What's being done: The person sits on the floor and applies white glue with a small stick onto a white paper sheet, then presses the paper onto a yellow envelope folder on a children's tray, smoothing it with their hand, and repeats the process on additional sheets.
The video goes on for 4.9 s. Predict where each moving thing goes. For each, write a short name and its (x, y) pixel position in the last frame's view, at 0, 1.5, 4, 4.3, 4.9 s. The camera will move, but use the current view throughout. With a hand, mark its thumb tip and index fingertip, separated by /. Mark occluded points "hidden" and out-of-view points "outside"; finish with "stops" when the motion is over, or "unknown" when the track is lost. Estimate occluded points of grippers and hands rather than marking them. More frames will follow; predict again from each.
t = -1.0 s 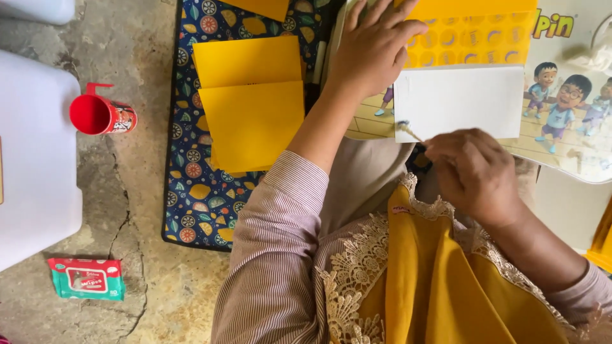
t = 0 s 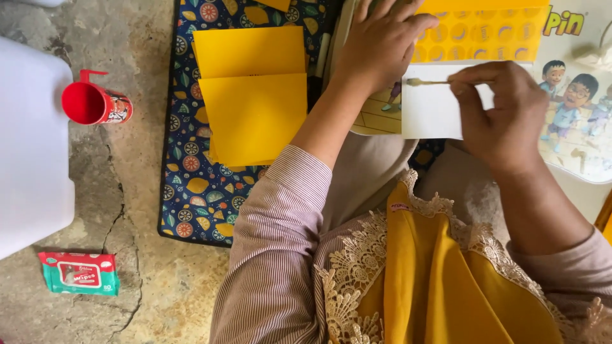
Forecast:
small wooden glue stick: (433, 82) (426, 94) (449, 135) (515, 134) (535, 140)
right hand: (460, 81)/(468, 77) (447, 77)/(456, 72) (478, 138)/(497, 135) (555, 141)/(577, 139) (559, 148)/(562, 152)

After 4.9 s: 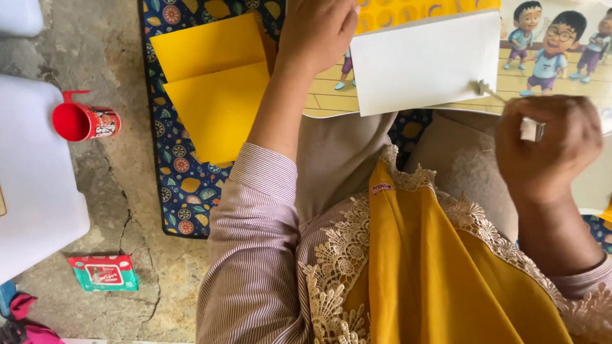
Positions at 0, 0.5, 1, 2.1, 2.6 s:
small wooden glue stick: (498, 97) (370, 127) (422, 123) (611, 118) hidden
left hand: (353, 5)/(353, 4) (342, 9)/outside (346, 12)/outside (345, 14)/outside (338, 29)/outside
right hand: (526, 101)/(526, 105) (368, 142)/(377, 150) (425, 147)/(434, 153) outside outside

